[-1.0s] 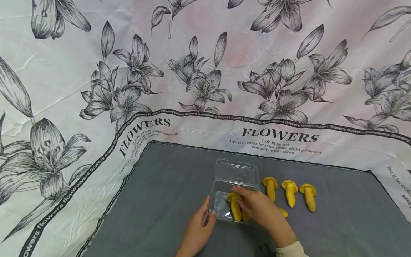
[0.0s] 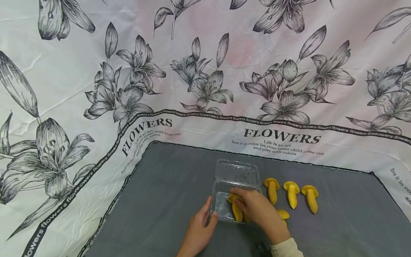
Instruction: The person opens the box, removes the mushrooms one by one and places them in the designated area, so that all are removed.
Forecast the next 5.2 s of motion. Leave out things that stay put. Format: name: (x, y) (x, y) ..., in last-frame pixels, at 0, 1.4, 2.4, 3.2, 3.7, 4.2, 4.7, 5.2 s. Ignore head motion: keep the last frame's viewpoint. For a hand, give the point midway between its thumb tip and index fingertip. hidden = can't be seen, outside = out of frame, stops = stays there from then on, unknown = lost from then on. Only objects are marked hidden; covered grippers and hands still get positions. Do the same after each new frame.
bright yellow mushroom: (236, 207) (236, 207) (237, 207) (244, 205) (254, 202) (268, 201) (280, 201) (290, 203)
right hand: (235, 195) (236, 195) (235, 194) (243, 191) (254, 187) (269, 187) (281, 187) (294, 189)

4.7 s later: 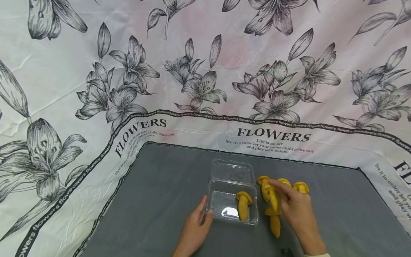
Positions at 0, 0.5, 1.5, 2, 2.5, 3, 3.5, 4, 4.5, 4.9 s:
bright yellow mushroom: (273, 197) (282, 198) (293, 210) (293, 214) (293, 217) stops
right hand: (274, 183) (286, 185) (295, 194) (296, 199) (296, 203) (293, 204) (294, 203) (291, 194) (284, 181) (273, 176)

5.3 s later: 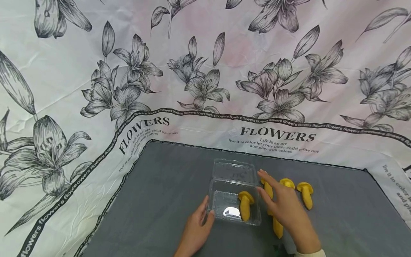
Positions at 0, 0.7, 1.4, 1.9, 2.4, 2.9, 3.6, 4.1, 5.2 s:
right hand: (259, 181) (248, 187) (245, 192) stops

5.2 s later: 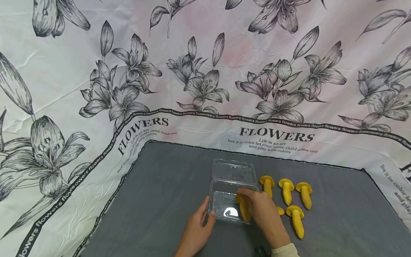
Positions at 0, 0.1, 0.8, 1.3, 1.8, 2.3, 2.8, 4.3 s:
dark yellow mushroom: (243, 206) (243, 206) (249, 200) (255, 198) (266, 198) (276, 197) (290, 199) (315, 212)
right hand: (243, 194) (243, 194) (249, 187) (255, 184) (265, 183) (276, 182) (291, 184) (316, 198)

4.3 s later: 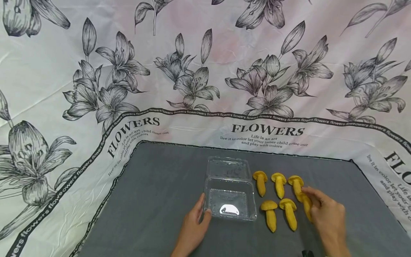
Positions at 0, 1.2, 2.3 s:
dark yellow mushroom: (306, 205) (306, 213) (307, 214)
right hand: (307, 191) (305, 198) (306, 200)

